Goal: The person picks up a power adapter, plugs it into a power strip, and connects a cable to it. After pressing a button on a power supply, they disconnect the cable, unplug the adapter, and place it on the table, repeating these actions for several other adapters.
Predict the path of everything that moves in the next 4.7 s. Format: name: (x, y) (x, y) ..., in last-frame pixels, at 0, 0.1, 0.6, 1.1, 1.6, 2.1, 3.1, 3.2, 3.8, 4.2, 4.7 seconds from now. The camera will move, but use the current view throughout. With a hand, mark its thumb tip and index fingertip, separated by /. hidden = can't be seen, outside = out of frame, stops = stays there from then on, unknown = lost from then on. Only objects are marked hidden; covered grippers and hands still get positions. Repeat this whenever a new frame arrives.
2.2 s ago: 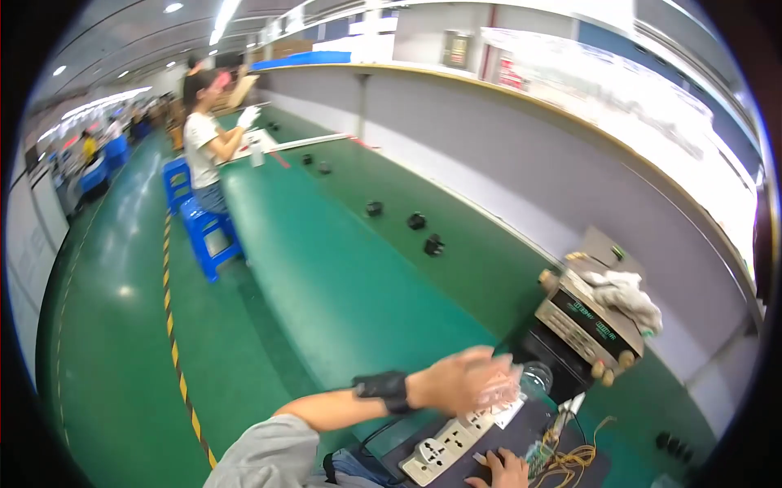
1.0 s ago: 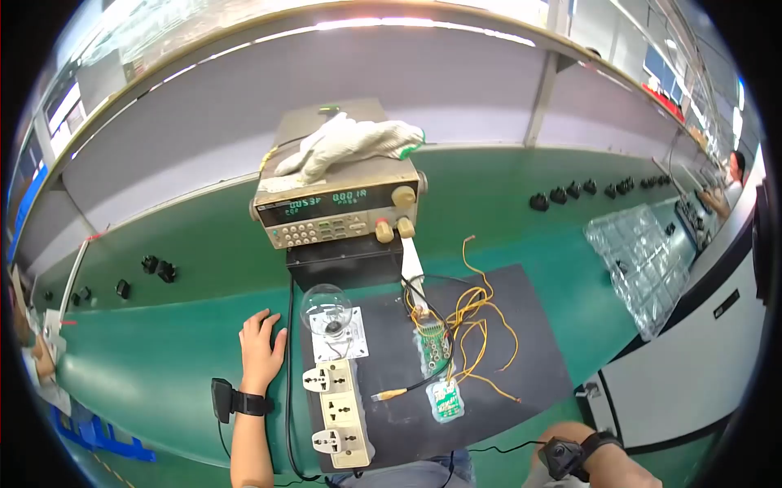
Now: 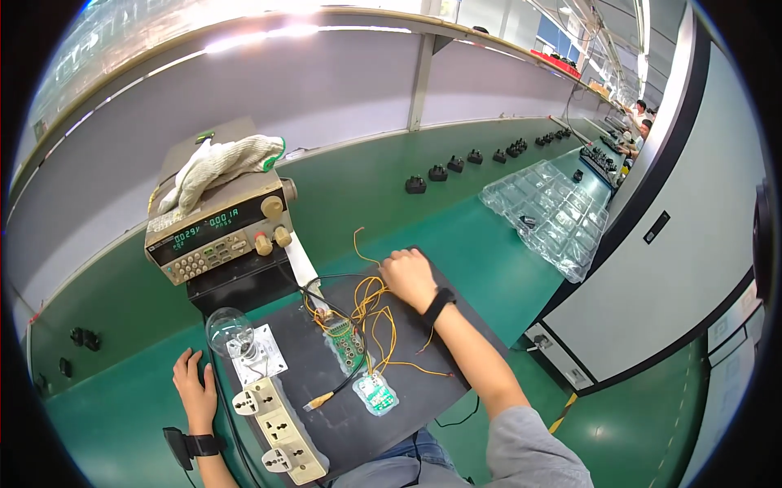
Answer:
black power adapter: (415, 185) (415, 185) (415, 185) (400, 212) (308, 408) (245, 408) (259, 401) (260, 401) (250, 399) stops
black power adapter: (437, 174) (437, 174) (437, 174) (437, 174) (437, 174) (437, 174) (437, 174) (437, 174) (437, 174) (403, 191) (387, 218)
black test cable with yellow USB plug: (319, 401) (319, 401) (319, 401) (319, 401) (319, 401) (319, 401) (288, 389) (288, 390) (278, 391) stops
left hand: (207, 370)/(198, 356) (207, 368)/(198, 353) (205, 373)/(200, 361) (204, 369)/(199, 360) (209, 364)/(203, 355) (210, 367)/(205, 358) (286, 414)/(264, 384) (286, 415)/(264, 384) (246, 403)/(229, 366) (201, 366)/(202, 367) (206, 364)/(207, 365)
right hand: (383, 271)/(392, 272) (370, 272)/(379, 273) (414, 207)/(434, 178) (399, 224)/(400, 194) (345, 415)/(312, 376) (281, 406)/(242, 390) (307, 387)/(300, 385) (306, 388)/(298, 385) (299, 378)/(290, 357) (399, 206)/(399, 175) (384, 210)/(382, 194)

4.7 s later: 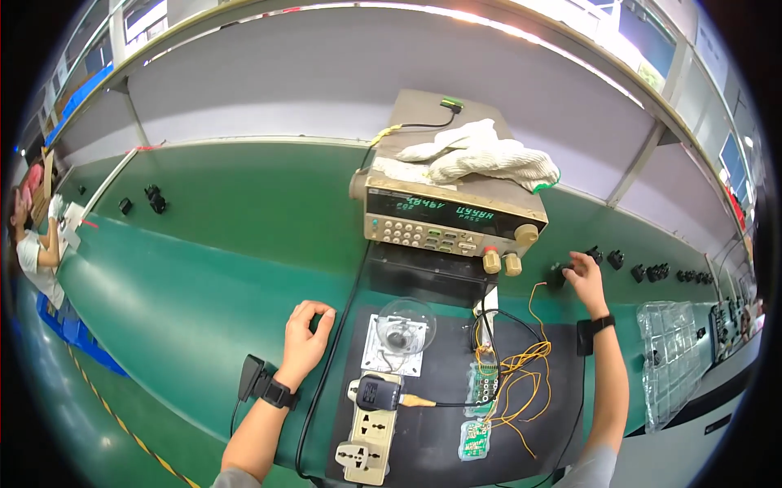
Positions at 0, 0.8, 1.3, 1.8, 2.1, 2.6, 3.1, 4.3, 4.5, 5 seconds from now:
black power adapter: (379, 393) (379, 393) (379, 393) (379, 393) (379, 393) (379, 393) (378, 388) (318, 245) (317, 234) (259, 243)
black power adapter: (556, 277) (533, 275) (580, 302) (536, 343) (411, 451) (363, 455) stops
black power adapter: (594, 255) (594, 255) (594, 255) (594, 255) (594, 255) (594, 255) (594, 255) (538, 248) (549, 243) (444, 384)
black test cable with yellow USB plug: (415, 401) (415, 401) (415, 401) (415, 401) (415, 401) (415, 401) (424, 408) (407, 464) stops
left hand: (329, 313)/(327, 313) (346, 314)/(342, 312) (343, 311)/(340, 311) (344, 319)/(342, 317) (352, 316)/(349, 313) (355, 320)/(354, 317) (389, 412)/(397, 373) (319, 250)/(301, 231) (322, 242)/(295, 225) (310, 262)/(274, 246)
right hand: (565, 271)/(570, 256) (523, 286)/(538, 263) (565, 300)/(580, 296) (537, 350)/(532, 314) (429, 468)/(428, 423) (390, 475)/(370, 435) (434, 419)/(440, 402) (533, 257)/(549, 240) (542, 252)/(553, 235) (455, 400)/(464, 347)

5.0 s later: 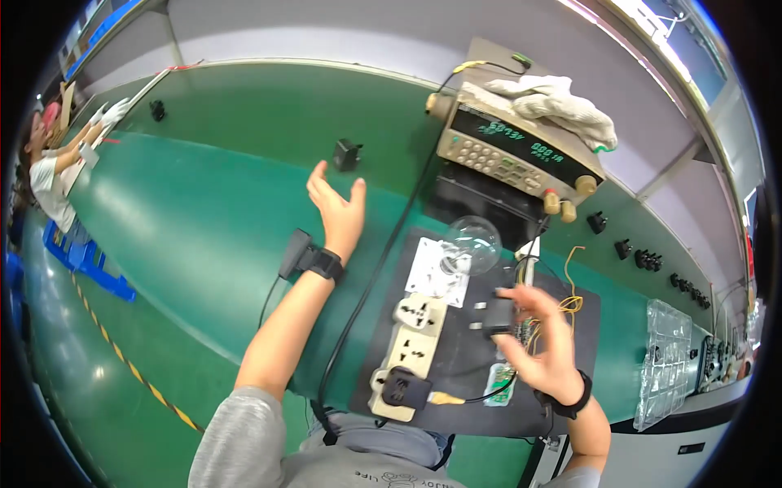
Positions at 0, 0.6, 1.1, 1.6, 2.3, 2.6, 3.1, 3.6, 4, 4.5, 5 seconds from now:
black power adapter: (407, 389) (407, 389) (402, 393) (412, 347) (377, 164) (359, 140) (321, 138) stops
black power adapter: (499, 316) (421, 315) stops
black power adapter: (598, 222) (598, 222) (598, 222) (598, 222) (598, 222) (572, 207) (584, 243) (383, 400) (384, 388) (402, 392) (402, 392)
black test cable with yellow USB plug: (446, 399) (446, 399) (443, 399) (454, 332) (462, 332) (462, 332) (462, 332) (462, 332) (462, 332) (455, 329) (453, 328)
left hand: (358, 185)/(322, 164) (359, 224)/(342, 206) (402, 416)/(413, 377) (409, 375)/(405, 327) (368, 177)/(358, 154) (363, 161)/(332, 128) (342, 185)/(308, 163) (357, 226)/(326, 202) (376, 227)/(357, 204) (432, 346)/(440, 307) (427, 343)/(434, 305)
right hand: (499, 338)/(519, 283) (429, 335)/(421, 298) (452, 410)/(450, 393) (458, 340)/(456, 326) (567, 232)/(586, 214) (553, 216)/(565, 205) (589, 263)/(610, 225) (421, 418)/(404, 388) (405, 405)/(399, 378) (461, 338)/(465, 328) (457, 337)/(461, 325)

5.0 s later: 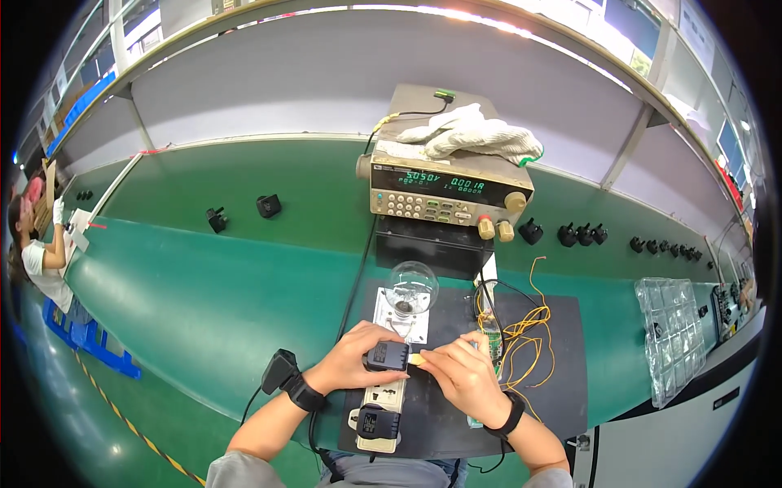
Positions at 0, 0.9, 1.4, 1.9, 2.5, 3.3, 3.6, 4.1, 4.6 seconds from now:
black power adapter: (389, 356) (384, 360) (375, 369) (384, 364) (316, 205) (285, 188) stops
black power adapter: (378, 423) (378, 423) (378, 423) (378, 423) (378, 423) (378, 423) (378, 423) (381, 425) (359, 402)
black power adapter: (530, 231) (530, 231) hidden hidden hidden (415, 347) (385, 353) stops
black test cable with yellow USB plug: (418, 360) (421, 366) (418, 425) (409, 424) (416, 425) (416, 425) (416, 425) (414, 426) (433, 360)
left hand: (402, 378)/(401, 342) (394, 379)/(393, 344) (400, 399)/(386, 347) (401, 389)/(388, 341) (320, 225)/(292, 200) (340, 296)/(311, 276) (338, 295)/(313, 276) (391, 441)/(385, 400) (370, 440)/(363, 381)
right hand: (426, 368)/(426, 356) (436, 371)/(436, 362) (434, 431)/(430, 419) (423, 434)/(423, 419) (495, 239)/(499, 220) (432, 368)/(425, 327) (407, 368)/(388, 339) (425, 426)/(424, 397) (448, 368)/(448, 360)

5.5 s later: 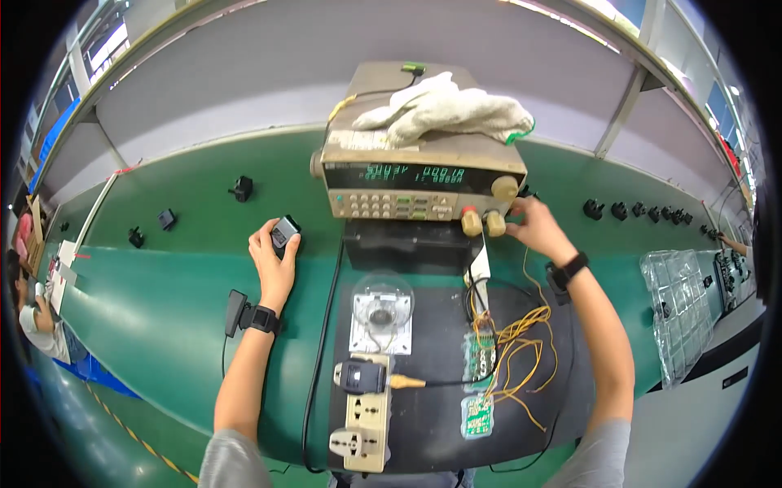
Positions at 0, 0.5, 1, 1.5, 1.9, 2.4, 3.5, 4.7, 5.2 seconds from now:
black power adapter: (283, 233) (276, 219) (264, 212) stops
black power adapter: (363, 376) (363, 376) (363, 376) (363, 376) (363, 376) (363, 376) (350, 377) (301, 249) (277, 223)
black power adapter: (516, 207) (507, 207) (541, 302) (412, 447) (365, 443) (364, 432) (361, 444) stops
black power adapter: (528, 194) (528, 194) (528, 194) hidden hidden hidden hidden hidden (524, 230)
black test cable with yellow USB plug: (406, 382) (406, 382) (406, 382) (406, 382) (406, 382) (406, 382) (422, 420) (403, 445) (403, 445)
left hand: (291, 236)/(274, 221) (281, 220)/(247, 209) (308, 276)/(274, 258) (323, 299)/(284, 277) (324, 301)/(284, 278) (326, 305)/(287, 280) (373, 391)/(367, 349) (308, 256)/(287, 237) (298, 225)/(262, 211)
right hand: (502, 231)/(507, 208) (500, 226)/(504, 203) (542, 322)/(540, 263) (436, 452)/(409, 417) (391, 454)/(366, 420) (396, 451)/(362, 425) (442, 420)/(440, 411) (496, 216)/(502, 197) (523, 246)/(531, 218)

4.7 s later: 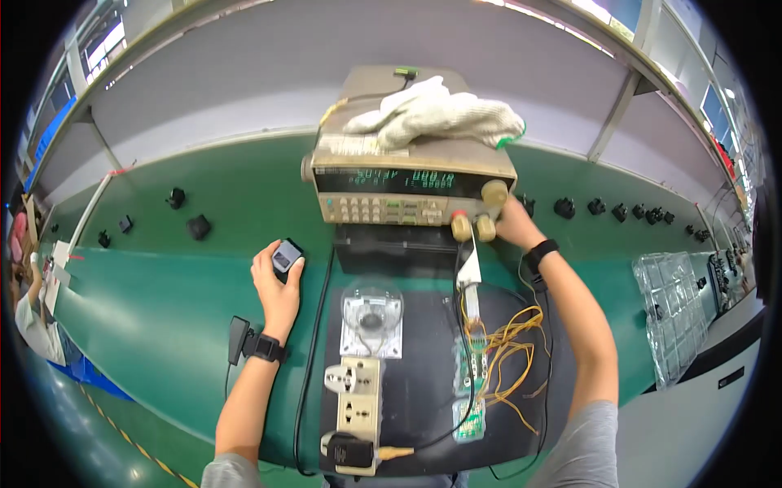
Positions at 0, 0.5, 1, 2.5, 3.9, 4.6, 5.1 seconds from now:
black power adapter: (286, 257) (262, 231) (199, 233) stops
black power adapter: (351, 450) (351, 450) (351, 450) (351, 450) (341, 444) (259, 222) (259, 210)
black power adapter: hidden (507, 234) (442, 365) (334, 375) (345, 376) stops
black test cable with yellow USB plug: (393, 453) (393, 453) (393, 453) (393, 453) (375, 375) (381, 386) (381, 386)
left hand: (293, 263)/(273, 245) (284, 233)/(248, 220) (275, 300)/(237, 287) (292, 315)/(256, 296) (354, 472)/(346, 426) (265, 229)/(245, 207) (255, 230)/(225, 214)
right hand: (480, 220)/(486, 201) (507, 250)/(515, 221) (458, 380)/(450, 307) (338, 385)/(368, 374) (386, 385)/(379, 367) (461, 224)/(460, 176) (488, 226)/(498, 202)

